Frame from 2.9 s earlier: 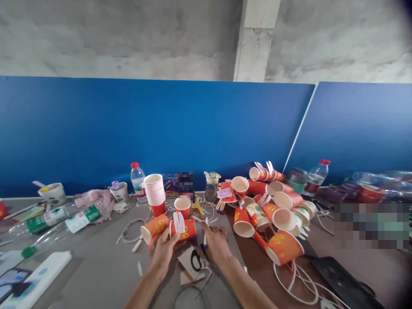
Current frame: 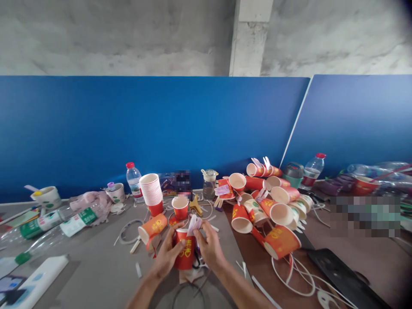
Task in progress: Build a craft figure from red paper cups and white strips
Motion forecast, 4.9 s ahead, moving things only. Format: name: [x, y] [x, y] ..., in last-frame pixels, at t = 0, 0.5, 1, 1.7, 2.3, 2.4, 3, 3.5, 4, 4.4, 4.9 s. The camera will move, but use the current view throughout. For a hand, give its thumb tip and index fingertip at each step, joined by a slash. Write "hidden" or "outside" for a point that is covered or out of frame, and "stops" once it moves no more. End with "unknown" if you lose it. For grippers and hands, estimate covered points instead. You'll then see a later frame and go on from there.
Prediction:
red paper cup with gold print: [185, 249] [185, 250] [184, 253] [173, 228] [172, 224] [172, 224] [178, 233] [175, 228] stops
white bunny-ear paper cutout: [194, 226] [194, 226] [192, 228] [197, 222] [193, 228] [192, 229] [185, 242] stops
white marker with purple end: [212, 227] [212, 227] [212, 227] [212, 227] [212, 227] [212, 227] [212, 227] [201, 223] [199, 220] [196, 219] [204, 216]
left hand: [187, 237]/[185, 226] [182, 230]/[179, 238] [185, 234]/[183, 239] [161, 217]/[161, 225] [158, 217]/[158, 223] [158, 217]/[159, 224] [170, 221]/[168, 226] [167, 223]/[166, 223] [167, 224]/[169, 225] [166, 225]/[165, 220] [165, 223]/[164, 219]
right hand: [194, 228]/[189, 229] [193, 226]/[191, 230] [192, 230]/[190, 234] [199, 227]/[198, 229] [197, 235]/[193, 221] [197, 236]/[191, 223] [212, 228]/[206, 220] [208, 234]/[203, 230] [197, 241]/[192, 231] [204, 229]/[194, 219] [206, 230]/[198, 215]

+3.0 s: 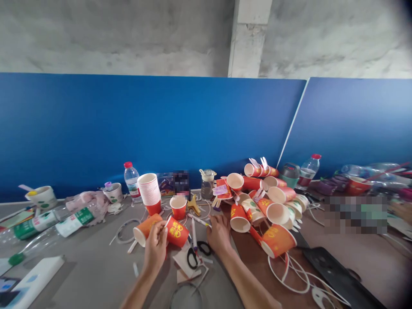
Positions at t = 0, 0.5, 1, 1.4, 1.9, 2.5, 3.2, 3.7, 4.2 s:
red paper cup with gold print: [176, 233] [173, 228] [173, 226] [175, 225] [173, 227] [173, 227] [204, 217] stops
white bunny-ear paper cutout: [185, 246] [185, 246] [185, 246] [185, 246] [185, 246] [185, 246] [185, 246] [185, 235] [186, 228]
white marker with purple end: [200, 221] [200, 221] [198, 219] [194, 217] [203, 213] hidden [211, 212] [217, 209] [211, 209]
brown cardboard piece: [183, 261] [183, 261] [183, 261] [183, 261] [183, 261] [183, 261] [183, 261] [184, 248] [185, 232]
left hand: [168, 221]/[166, 226] [165, 223]/[164, 223] [166, 224]/[167, 225] [164, 225]/[163, 220] [163, 223]/[162, 219] [166, 224]/[164, 221] [178, 229]/[177, 234] [178, 254]/[181, 255] [192, 273]/[193, 277]
right hand: [210, 228]/[204, 220] [206, 234]/[201, 230] [195, 241]/[190, 231] [202, 229]/[193, 219] [204, 230]/[196, 215] [201, 231]/[191, 227] [202, 224]/[204, 210] stops

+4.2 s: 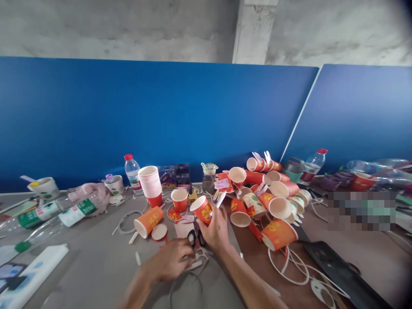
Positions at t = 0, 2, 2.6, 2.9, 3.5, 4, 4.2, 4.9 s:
white bunny-ear paper cutout: [187, 220] hidden [171, 228] stops
white marker with purple end: [218, 205] [182, 241] [182, 244] [185, 244] [185, 242] [185, 242] [185, 244] [184, 240]
right hand: [201, 218]/[203, 203] [178, 245]/[170, 238] [178, 247]/[169, 243] [179, 247]/[172, 243] [179, 244]/[173, 241] [180, 244]/[174, 243] stops

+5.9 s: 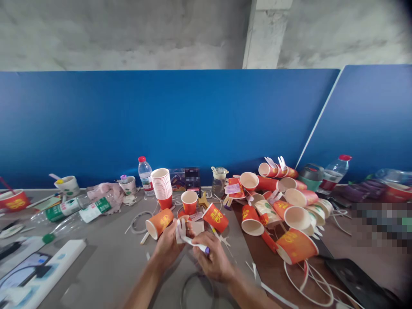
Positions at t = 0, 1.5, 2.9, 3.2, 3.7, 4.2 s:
white marker with purple end: [196, 244] [201, 235] [201, 239] [201, 237] [201, 243] [200, 244]
right hand: [193, 246]/[187, 247] [199, 237]/[192, 237] [198, 237]/[192, 239] [198, 237]/[192, 240] [199, 240]/[194, 245] [197, 242]/[193, 247]

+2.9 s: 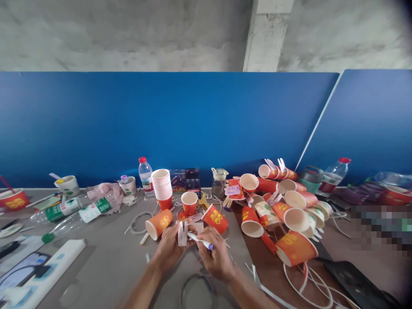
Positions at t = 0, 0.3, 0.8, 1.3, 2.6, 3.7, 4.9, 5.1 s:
right hand: [198, 238]/[192, 240] [198, 238]/[192, 241] [199, 241]/[194, 246] [197, 243]/[192, 248] [193, 244]/[190, 245] [194, 241]/[190, 246] [198, 236]/[192, 237] [198, 237]/[193, 236]

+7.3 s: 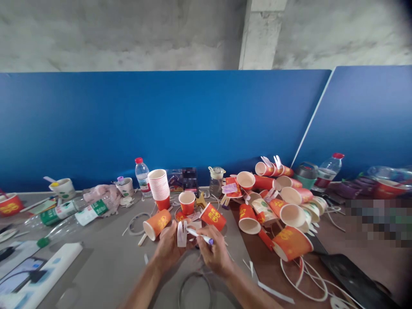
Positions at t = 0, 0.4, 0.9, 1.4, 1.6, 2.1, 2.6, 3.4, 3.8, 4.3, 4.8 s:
white marker with purple end: [200, 236] [200, 236] [199, 238] [197, 242] [195, 244] [196, 243] [199, 238] [198, 236] [196, 238] stops
right hand: [198, 236]/[194, 240] [198, 235]/[193, 239] [197, 236]/[194, 244] [195, 239]/[192, 248] [192, 240]/[190, 250] [192, 240]/[191, 249] [193, 234]/[192, 243] [193, 236]/[190, 240] [192, 236]/[190, 242] stops

